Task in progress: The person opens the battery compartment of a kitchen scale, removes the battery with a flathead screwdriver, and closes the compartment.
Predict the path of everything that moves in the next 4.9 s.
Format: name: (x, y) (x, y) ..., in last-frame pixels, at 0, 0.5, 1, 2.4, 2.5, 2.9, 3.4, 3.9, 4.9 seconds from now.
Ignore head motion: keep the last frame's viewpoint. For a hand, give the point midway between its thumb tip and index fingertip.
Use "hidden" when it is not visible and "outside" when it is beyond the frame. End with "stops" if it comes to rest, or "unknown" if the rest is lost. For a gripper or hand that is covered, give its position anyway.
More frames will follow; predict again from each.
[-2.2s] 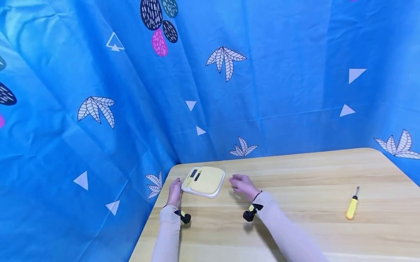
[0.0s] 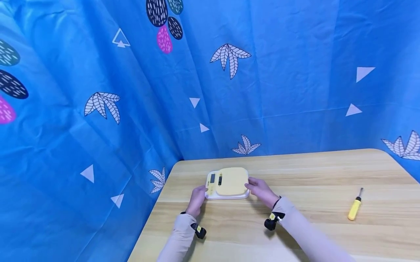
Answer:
yellow and white kitchen scale: (227, 183) (241, 187) (244, 188) (243, 191) (242, 192) (246, 196) (256, 199) (267, 200) (267, 199)
left hand: (204, 189) (219, 195) (216, 188) (220, 184) (219, 186) (221, 196) (233, 209) (245, 216) (238, 200)
right hand: (245, 182) (259, 182) (267, 186) (264, 192) (263, 192) (268, 190) (276, 185) (277, 180) (281, 179)

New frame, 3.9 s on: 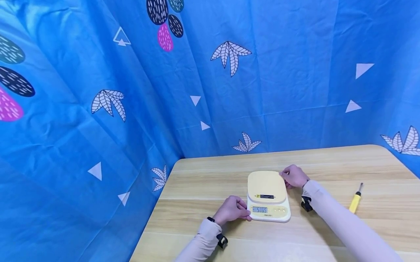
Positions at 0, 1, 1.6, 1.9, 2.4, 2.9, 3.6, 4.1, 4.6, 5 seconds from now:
yellow and white kitchen scale: (268, 196) (268, 196) (268, 196) (268, 195) (268, 196) (268, 193) (266, 185) (267, 179) (266, 177) (266, 182)
left hand: (247, 212) (239, 197) (242, 188) (245, 188) (246, 189) (246, 187) (245, 180) (244, 175) (244, 178) (243, 185)
right hand: (278, 177) (282, 175) (283, 184) (282, 186) (282, 190) (282, 188) (283, 179) (285, 172) (286, 177) (287, 185)

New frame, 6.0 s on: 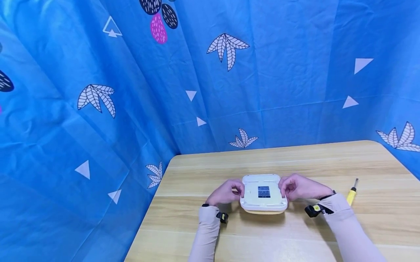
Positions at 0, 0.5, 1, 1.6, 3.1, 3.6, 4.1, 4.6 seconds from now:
small white battery cover: (254, 193) (256, 195) (256, 197) (255, 197) (255, 198) (255, 198) (256, 199) (259, 200)
left hand: (240, 199) (242, 201) (242, 201) (243, 197) (241, 173) (244, 174) (241, 177) (237, 183)
right hand: (285, 200) (286, 201) (285, 203) (282, 200) (285, 206) (284, 211) (287, 208) (291, 202)

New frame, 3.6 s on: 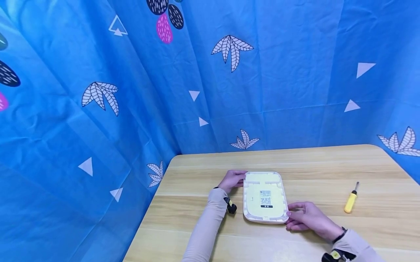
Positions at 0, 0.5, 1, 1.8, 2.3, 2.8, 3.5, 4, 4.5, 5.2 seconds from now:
small white battery cover: (256, 199) (258, 200) (260, 201) (267, 201) (272, 201) (275, 201) stops
left hand: (245, 175) (242, 178) (239, 183) (239, 194) (242, 205) (245, 207) (242, 189) stops
right hand: (285, 212) (288, 210) (292, 203) (292, 191) (288, 185) (286, 181) (292, 188) (292, 191) (292, 188) (282, 196)

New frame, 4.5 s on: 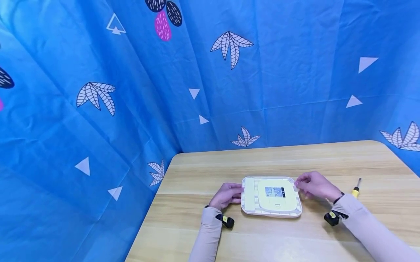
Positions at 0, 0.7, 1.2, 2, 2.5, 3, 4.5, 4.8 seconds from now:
small white battery cover: (276, 202) (276, 202) (276, 202) hidden hidden hidden (284, 192) (293, 195)
right hand: (294, 185) (283, 194) (277, 205) (278, 209) (278, 208) (278, 208) (285, 196) (295, 197)

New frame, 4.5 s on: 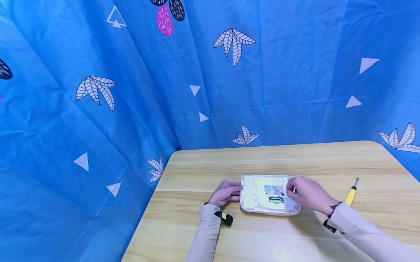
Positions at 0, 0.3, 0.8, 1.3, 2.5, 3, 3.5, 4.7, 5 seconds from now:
small white battery cover: (285, 191) (293, 193) (306, 198) (313, 209) (314, 216) stops
right hand: (286, 194) (296, 195) (309, 200) (317, 212) (319, 222) (320, 223) (334, 203) (348, 200) (346, 197)

